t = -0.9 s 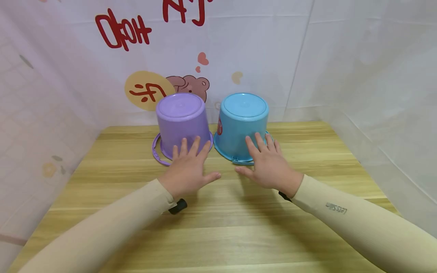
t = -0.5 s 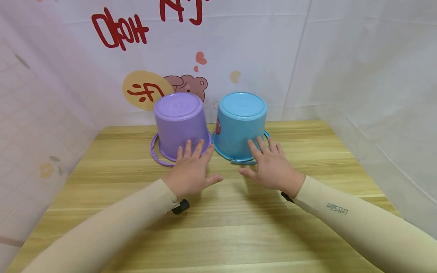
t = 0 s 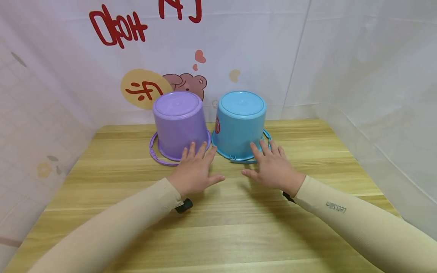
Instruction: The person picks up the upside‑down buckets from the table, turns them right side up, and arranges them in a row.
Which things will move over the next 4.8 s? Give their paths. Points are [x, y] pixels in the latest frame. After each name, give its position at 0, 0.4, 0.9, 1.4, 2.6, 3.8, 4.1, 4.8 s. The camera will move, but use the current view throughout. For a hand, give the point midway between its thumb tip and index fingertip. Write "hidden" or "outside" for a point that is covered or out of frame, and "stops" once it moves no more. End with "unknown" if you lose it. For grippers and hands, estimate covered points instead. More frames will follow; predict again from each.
blue plastic bucket: [240, 125] [240, 125] [240, 125] [240, 125] [240, 126] [246, 115] [247, 113] [248, 108]
left hand: [221, 162] [225, 162] [231, 164] [230, 165] [230, 160] [235, 146] [235, 141] [236, 131]
right hand: [248, 158] [248, 160] [248, 163] [247, 167] [249, 170] [255, 151] [254, 147] [248, 133]

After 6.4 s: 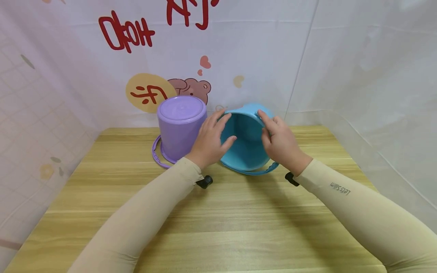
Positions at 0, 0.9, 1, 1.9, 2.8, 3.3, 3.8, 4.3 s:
blue plastic bucket: [247, 136] [246, 135] [246, 135] [246, 131] [250, 126] stops
left hand: [234, 125] [230, 157] [230, 161] [228, 158] [228, 154] [228, 151] [228, 145] [228, 142]
right hand: [262, 119] [267, 115] [267, 115] [271, 113] [277, 109] [277, 113] [276, 115] [273, 122]

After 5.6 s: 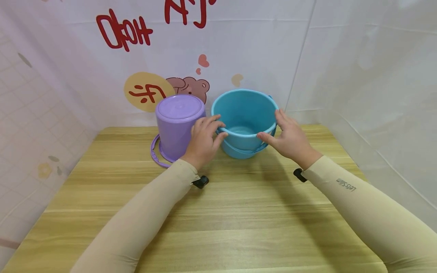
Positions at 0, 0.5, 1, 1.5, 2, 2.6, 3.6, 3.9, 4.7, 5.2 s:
left hand: [227, 131] [231, 125] [232, 123] [230, 120] [229, 117] [233, 116] [233, 112] [226, 122] [176, 156] [170, 162]
right hand: [269, 122] [269, 118] [270, 117] [269, 116] [267, 114] [265, 112] [266, 109] [251, 119] [207, 150] [199, 157]

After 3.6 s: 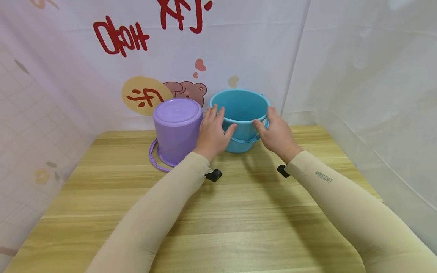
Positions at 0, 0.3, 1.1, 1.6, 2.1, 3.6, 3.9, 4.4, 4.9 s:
left hand: [230, 115] [223, 125] [173, 159] [168, 166] [165, 170] unknown
right hand: [263, 112] [247, 123] [205, 153] [196, 161] [193, 166] [196, 171] [196, 172] [204, 170] [203, 171]

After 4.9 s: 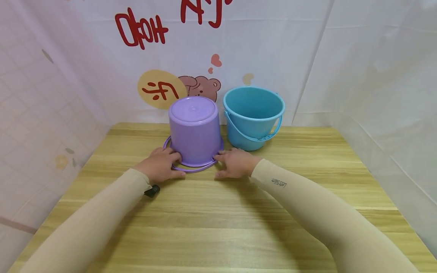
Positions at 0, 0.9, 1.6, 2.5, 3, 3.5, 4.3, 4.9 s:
purple plastic bucket: [196, 131] [196, 125] [192, 120] [192, 113] [194, 113] [196, 116] [196, 136] [195, 135]
left hand: [182, 170] [180, 159] [179, 152] [178, 140] [181, 133] [181, 129] [179, 121] [177, 121]
right hand: [215, 167] [211, 157] [208, 151] [204, 137] [206, 130] [206, 125] stops

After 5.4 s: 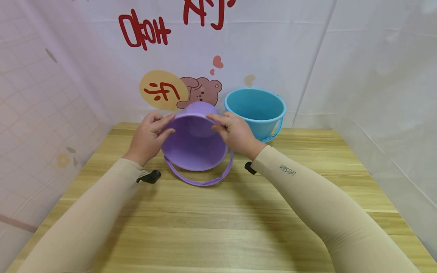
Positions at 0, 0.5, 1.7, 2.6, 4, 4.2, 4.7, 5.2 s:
purple plastic bucket: [196, 136] [195, 136] [195, 132] [189, 128] [187, 124] stops
left hand: [174, 123] [170, 119] [166, 121] [159, 114] [157, 114] [160, 117] [165, 129] [164, 127]
right hand: [209, 122] [211, 118] [216, 110] [215, 117] [213, 126] [213, 125] [213, 124] [211, 128]

